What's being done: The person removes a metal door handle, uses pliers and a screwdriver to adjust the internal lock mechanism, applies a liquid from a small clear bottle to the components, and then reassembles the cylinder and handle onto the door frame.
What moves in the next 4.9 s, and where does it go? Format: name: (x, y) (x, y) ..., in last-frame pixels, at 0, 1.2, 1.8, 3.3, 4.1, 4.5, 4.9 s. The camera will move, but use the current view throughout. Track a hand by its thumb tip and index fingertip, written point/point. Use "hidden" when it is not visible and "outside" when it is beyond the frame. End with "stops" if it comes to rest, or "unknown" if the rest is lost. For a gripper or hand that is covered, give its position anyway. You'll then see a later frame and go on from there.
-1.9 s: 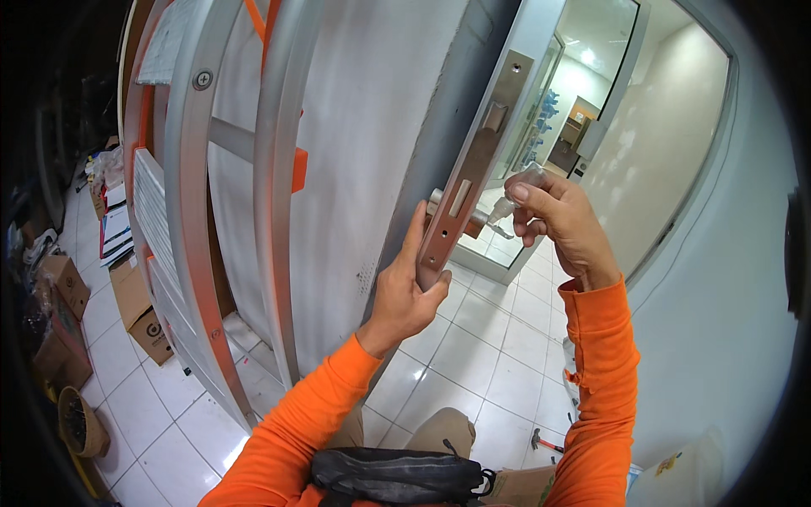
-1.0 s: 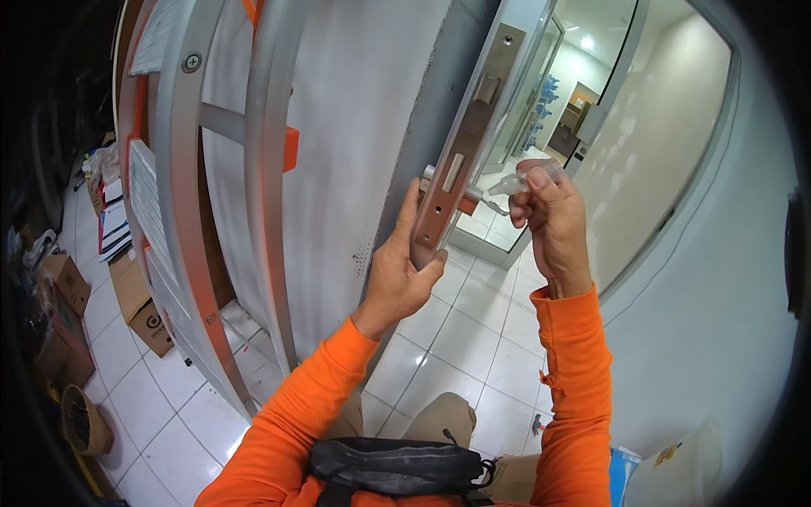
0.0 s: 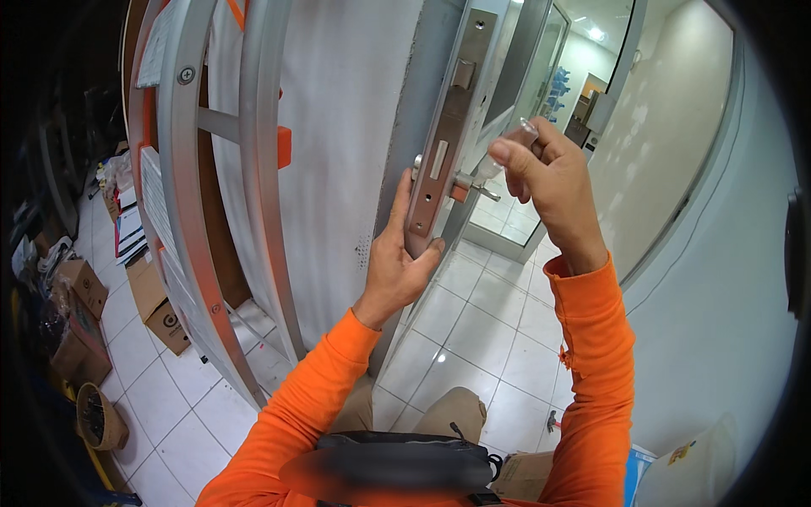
small clear bottle: (512, 143) (547, 149) (536, 161) (527, 153) (530, 159) (525, 162) (520, 164)
white nozzle cap: (485, 169) (515, 166) (507, 180) (502, 177) (503, 177) (497, 177) (492, 179)
left hand: (436, 245)/(405, 169) (513, 185)/(529, 196) (514, 201)/(522, 203) (502, 199)/(514, 192) (516, 199)/(519, 202) (517, 224)/(519, 228) (432, 256)/(398, 214)
right hand: (496, 144)/(506, 156) (542, 144)/(536, 144) (532, 156)/(527, 162) (528, 157)/(517, 136) (534, 165)/(527, 128) (527, 165)/(524, 134) (526, 166)/(523, 136)

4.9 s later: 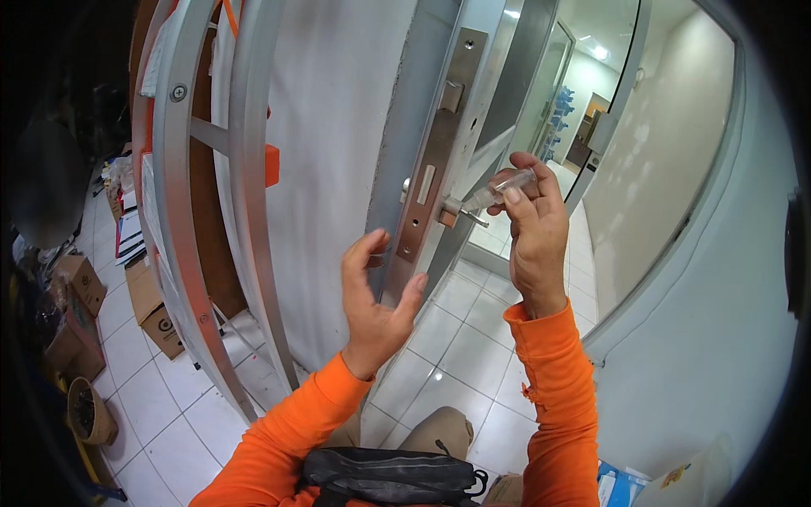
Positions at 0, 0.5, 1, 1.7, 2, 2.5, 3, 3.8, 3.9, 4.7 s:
small clear bottle: (507, 185) (508, 187) (513, 238) (524, 190) (521, 186) (549, 248) hidden hidden hidden hidden
white nozzle cap: (478, 200) (478, 199) (491, 233) (499, 201) (491, 202) hidden hidden hidden hidden hidden
silver key: (475, 219) (475, 219) (475, 219) (475, 219) (475, 219) (475, 219) (493, 220) (488, 218) (488, 219) (497, 221)
metal lock cylinder: (449, 212) (449, 212) (449, 212) (449, 212) (449, 212) (449, 212) (473, 220) (466, 216) (466, 218) (473, 221)
grey metal-framed door: (409, 242) (409, 239) (454, 259) (471, 279) (467, 273) (435, 247) (438, 246) (431, 240) (432, 241) (439, 246)
left hand: (416, 277)/(381, 234) (429, 267)/(401, 225) (436, 247)/(402, 198) (480, 223)/(428, 176) (483, 230)/(431, 175) (467, 245)/(426, 178) (458, 239)/(426, 177) (470, 231)/(422, 178) (469, 231)/(422, 178) (470, 243)/(427, 187)
right hand: (512, 187)/(511, 156) (510, 193)/(513, 159) (527, 242)/(517, 225) (518, 194)/(521, 172) (523, 187)/(522, 156) (533, 248)/(533, 222) (496, 229)/(515, 230) (490, 225)/(509, 231) (491, 225)/(509, 233) (495, 227)/(520, 235)

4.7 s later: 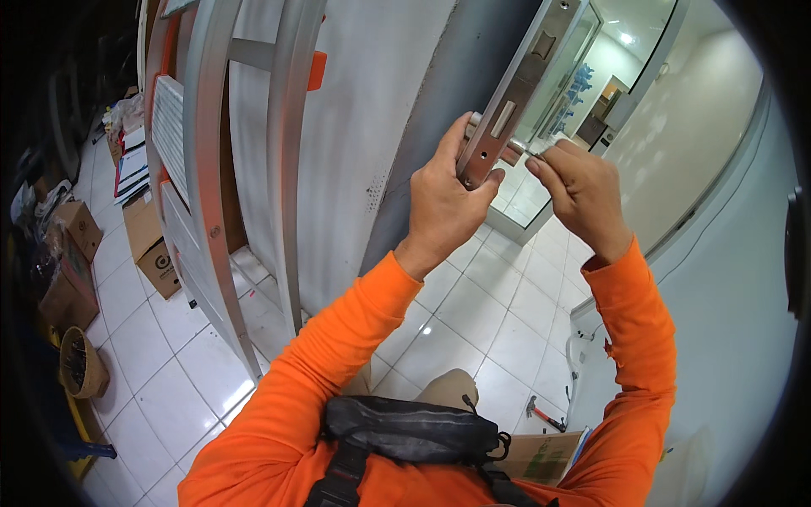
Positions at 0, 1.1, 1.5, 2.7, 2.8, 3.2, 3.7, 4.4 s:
silver key: (533, 156) (555, 167) (586, 189) (621, 218) (623, 221) (613, 213) (605, 206) (614, 210)
metal lock cylinder: (512, 151) (538, 165) (572, 186) (612, 219) (614, 222) (603, 213) (593, 205) (602, 209)
grey metal-framed door: (475, 171) (497, 189) (532, 210) (576, 240) (578, 244) (564, 233) (557, 228) (557, 228)
left hand: (502, 175)/(466, 115) (506, 208)/(484, 122) (529, 159)/(533, 152) (573, 182)/(579, 169) (571, 180)/(577, 166) (559, 161)/(565, 154) (547, 151)/(548, 149) (557, 157)/(557, 154)
right hand: (531, 162)/(552, 175) (552, 171)/(562, 177) (579, 195)/(585, 197) (611, 213)/(612, 210) (609, 211)/(608, 207) (598, 200)/(597, 197) (589, 193)/(584, 202) (594, 201)/(594, 204)

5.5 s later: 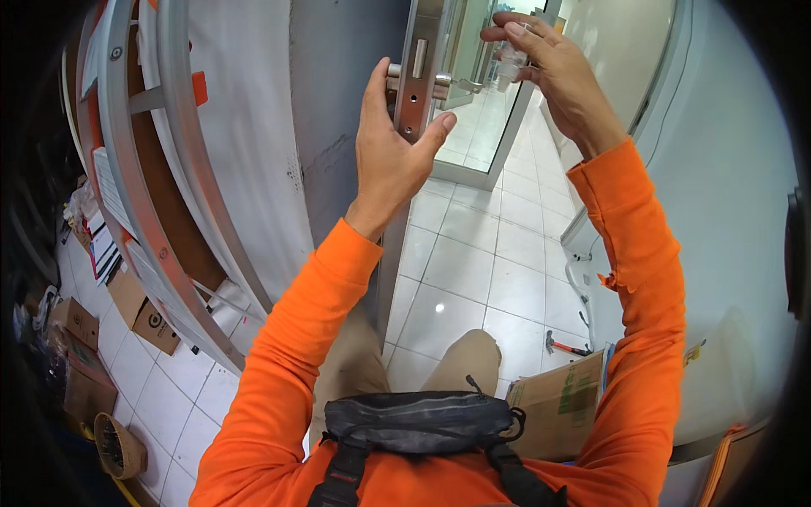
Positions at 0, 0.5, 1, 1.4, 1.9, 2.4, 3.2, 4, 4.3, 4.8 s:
small clear bottle: (511, 60) (492, 47) (436, 242) (430, 267) (460, 239) (519, 167) (503, 86) (477, 98) (499, 185) (486, 234)
white nozzle cap: (504, 80) (475, 60) (437, 208) (430, 248) (448, 217) (406, 124) (464, 193) (450, 202) (449, 172) (484, 209)
grey metal-framed door: (411, 122) (418, 122) (435, 128) (435, 128) (435, 128) (435, 128) (430, 129) (417, 127) stops
left hand: (439, 112)/(385, 64) (440, 117)/(389, 63) (433, 228)/(442, 203) (433, 260)/(444, 252) (455, 230)/(451, 209) (422, 122)/(427, 139) (475, 198)/(460, 186) (462, 205)/(447, 189) (458, 186)/(454, 163) (491, 220)/(486, 205)
right hand: (511, 27)/(494, 19) (504, 22)/(489, 20) (472, 224)/(434, 232) (425, 270)/(413, 257) (443, 248)/(443, 232) (514, 169)/(507, 153) (498, 101)/(487, 73) (478, 102)/(471, 84) (489, 195)/(494, 166) (475, 243)/(490, 217)

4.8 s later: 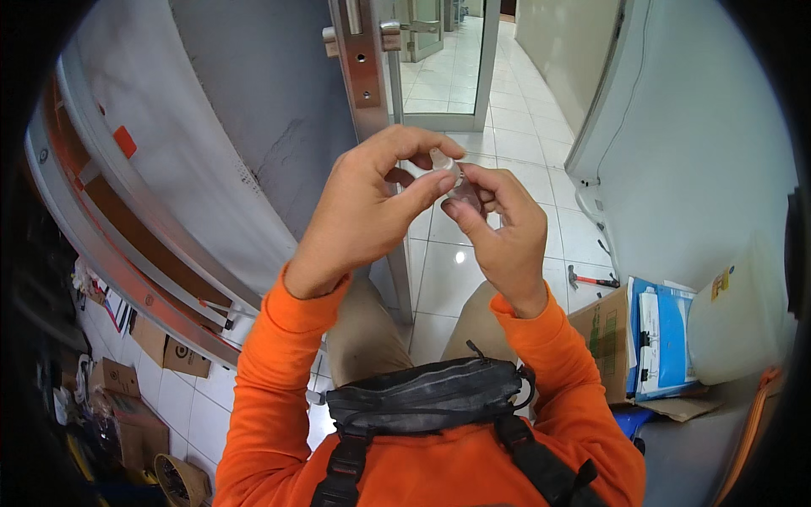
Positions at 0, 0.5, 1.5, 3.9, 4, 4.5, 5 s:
small clear bottle: (461, 193) (476, 206) (497, 261) hidden hidden hidden hidden
white nozzle cap: (446, 167) (473, 174) (504, 236) hidden hidden hidden hidden
silver key: (423, 27) (423, 27) (423, 27) (423, 27) (423, 27) (423, 27) (362, 33)
grey metal-framed door: (366, 90) (366, 90) (366, 90) hidden (305, 217) (323, 132) (348, 111)
left hand: (457, 179)/(449, 162) (470, 195)/(492, 170) (506, 252)/(499, 240) unknown
right hand: (451, 206)/(462, 173) (475, 223)/(467, 191) (485, 276)/(506, 251) (421, 315)/(414, 305) (420, 289)/(412, 281) (438, 82)/(414, 51) (358, 30)/(351, 28)

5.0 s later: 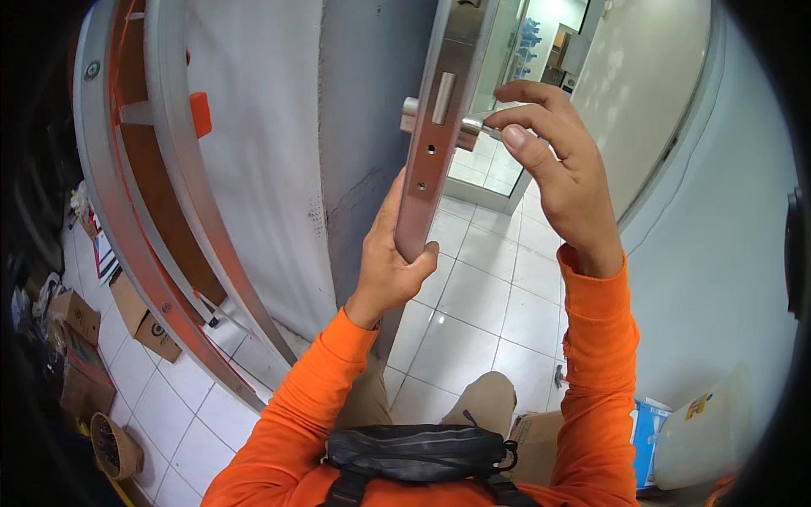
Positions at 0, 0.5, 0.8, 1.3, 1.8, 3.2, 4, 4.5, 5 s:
silver key: (494, 131) (497, 135) (491, 127) (489, 126) stops
grey metal-framed door: (422, 181) (424, 181) (424, 179) (424, 180) (419, 178) (419, 172) stops
left hand: (425, 247)/(401, 173) (424, 246)/(402, 171) (426, 246)/(404, 171) (424, 246)/(405, 170) (419, 244)/(399, 169) (460, 167)/(403, 94) (454, 153)/(404, 95) (454, 147)/(420, 99) (455, 151)/(413, 97)
right hand: (508, 138)/(495, 125) (508, 150)/(508, 128) (502, 134)/(513, 127) (495, 138)/(513, 132) (491, 141)/(516, 139) (487, 147)/(503, 149) (477, 135)/(504, 137) (483, 143)/(511, 149) (484, 142)/(507, 153)

